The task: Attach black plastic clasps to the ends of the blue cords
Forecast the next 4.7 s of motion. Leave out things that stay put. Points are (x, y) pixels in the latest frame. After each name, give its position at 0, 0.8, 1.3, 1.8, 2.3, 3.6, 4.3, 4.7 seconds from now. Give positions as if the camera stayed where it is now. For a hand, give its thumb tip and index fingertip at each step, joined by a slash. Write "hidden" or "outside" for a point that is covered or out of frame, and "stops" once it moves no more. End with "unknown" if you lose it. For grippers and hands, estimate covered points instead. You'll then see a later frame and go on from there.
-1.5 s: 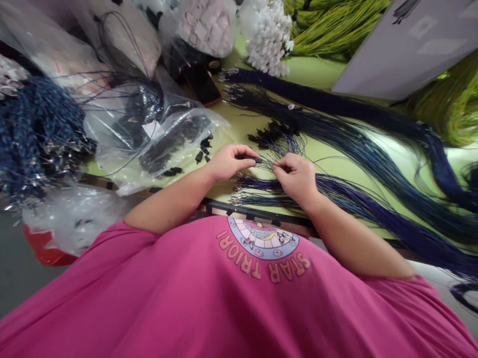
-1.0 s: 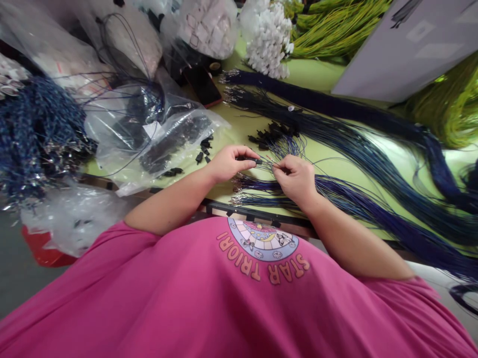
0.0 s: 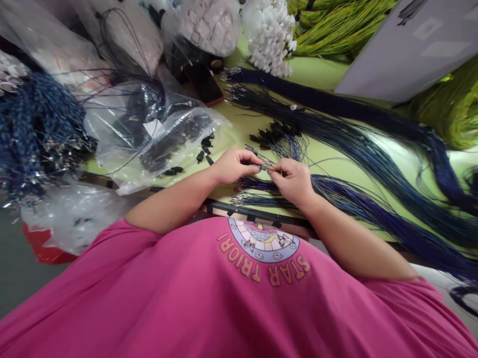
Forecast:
left hand: (261, 172)/(263, 167) (257, 164)/(259, 160) (258, 165)/(260, 160) (257, 165)/(260, 160) (258, 166)/(260, 161) (259, 169)/(264, 165) (238, 123)/(237, 136) (232, 143)/(233, 133)
right hand: (271, 170)/(269, 176) (275, 172)/(271, 174) (277, 172)/(271, 174) (273, 171)/(270, 179) (274, 168)/(273, 177) (268, 171)/(268, 179) (266, 203)/(267, 199) (266, 203)/(266, 204)

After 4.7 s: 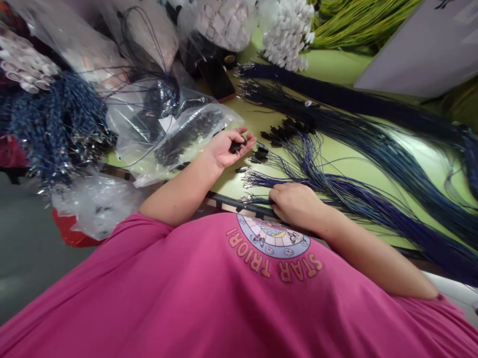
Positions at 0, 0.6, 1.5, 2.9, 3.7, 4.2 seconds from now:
left hand: (244, 139)/(245, 129) (264, 144)/(253, 144) (266, 162)/(267, 157) (268, 169)/(268, 163) (263, 170)/(264, 164) (266, 166)/(265, 162)
right hand: (276, 202)/(275, 202) (264, 198)/(265, 202) (287, 169)/(285, 175) (280, 168)/(277, 174) (282, 175)/(278, 176) (285, 172)/(281, 166)

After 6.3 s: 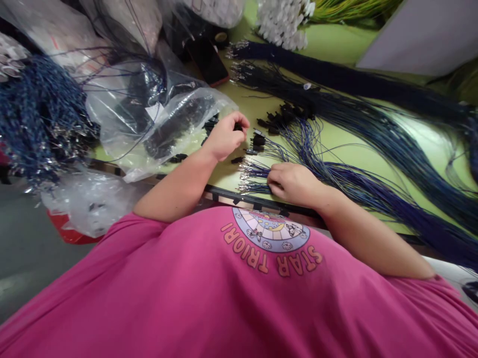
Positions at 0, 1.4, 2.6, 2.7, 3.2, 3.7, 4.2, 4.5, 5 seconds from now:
black plastic clasp: hidden hidden hidden hidden (262, 155) (263, 151) (265, 149) (265, 150) (268, 146)
blue cord with metal tip: hidden hidden hidden hidden (271, 167) (282, 151) (278, 156) (277, 156) (281, 149)
right hand: (272, 183)/(273, 186) (285, 155)/(280, 160) (277, 159)/(272, 165) (280, 154)/(273, 159) (276, 169)/(270, 172) (285, 155)/(279, 152) (281, 157)/(274, 159) (279, 159)/(272, 161) (283, 154)/(277, 153)

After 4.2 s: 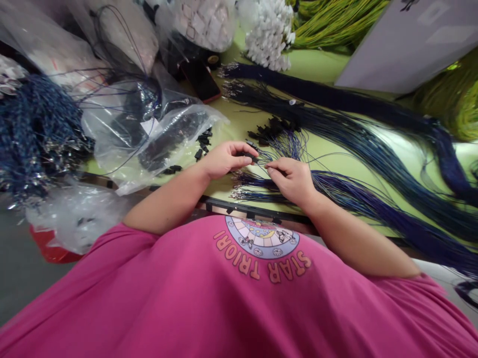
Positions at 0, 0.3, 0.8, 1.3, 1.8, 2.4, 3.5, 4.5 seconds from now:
left hand: (253, 163)/(257, 156) (255, 164)/(258, 158) (256, 161)/(259, 156) (248, 152)/(251, 143) (240, 143)/(242, 132) (254, 165)/(257, 162) (253, 165)/(257, 164) (251, 163)/(254, 166)
right hand: (270, 168)/(264, 169) (268, 169)/(262, 171) (272, 164)/(267, 164) (263, 194)/(263, 197) (267, 197)/(260, 196) (272, 169)/(269, 175) (272, 167)/(265, 169) (273, 175)/(270, 177)

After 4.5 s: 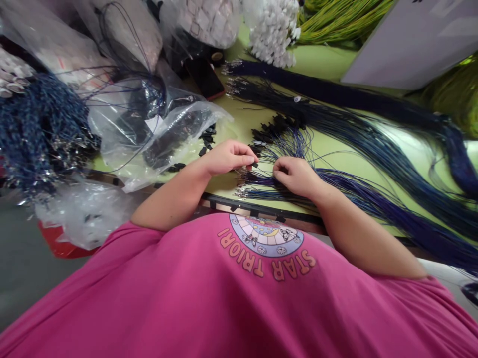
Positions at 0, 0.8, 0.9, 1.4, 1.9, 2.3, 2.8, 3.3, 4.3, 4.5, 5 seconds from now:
left hand: (256, 161)/(258, 164) (260, 161)/(262, 163) (259, 161)/(262, 162) (259, 161)/(262, 162) (259, 160)/(262, 161) (263, 163)/(265, 164) (263, 163)/(265, 164) (254, 146)/(256, 145) (249, 133)/(246, 131) (252, 139)/(250, 141) (261, 161)/(254, 154)
right hand: (277, 173)/(274, 176) (278, 166)/(275, 169) (277, 167)/(273, 169) (280, 166)/(275, 167) (281, 167)/(275, 170) (273, 171)/(267, 175) (272, 169)/(267, 171) (264, 194)/(268, 191) (270, 184)/(269, 187) (279, 175)/(276, 169) (271, 176)/(267, 179)

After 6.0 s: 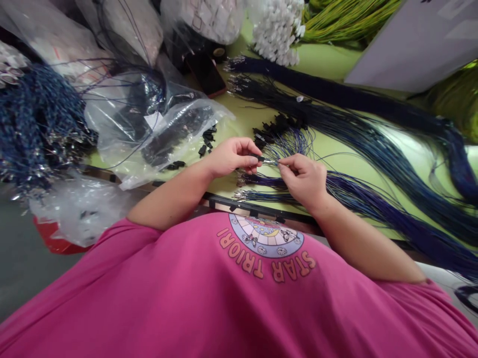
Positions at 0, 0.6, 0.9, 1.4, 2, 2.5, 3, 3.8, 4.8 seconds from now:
blue cord with metal tip: (279, 162) (271, 168) hidden hidden hidden hidden hidden hidden hidden
black plastic clasp: hidden hidden (254, 163) (255, 169) (261, 163) (262, 161) (264, 166) hidden hidden
blue cord with metal tip: hidden hidden hidden (268, 176) (275, 165) (278, 163) (271, 168) hidden hidden
left hand: (260, 162)/(258, 155) (266, 171)/(261, 162) (255, 169)/(253, 160) (253, 173)/(253, 165) (263, 167)/(259, 160) (262, 166)/(258, 158) (270, 171)/(262, 163) (262, 132)/(263, 130) (237, 155)/(241, 147)
right hand: (283, 165)/(276, 167) (272, 171)/(267, 174) (274, 166)/(269, 168) (272, 174)/(269, 178) (278, 169)/(272, 166) (282, 167)/(275, 167) (272, 171)/(267, 172) (269, 190)/(268, 192) (264, 192)/(257, 182)

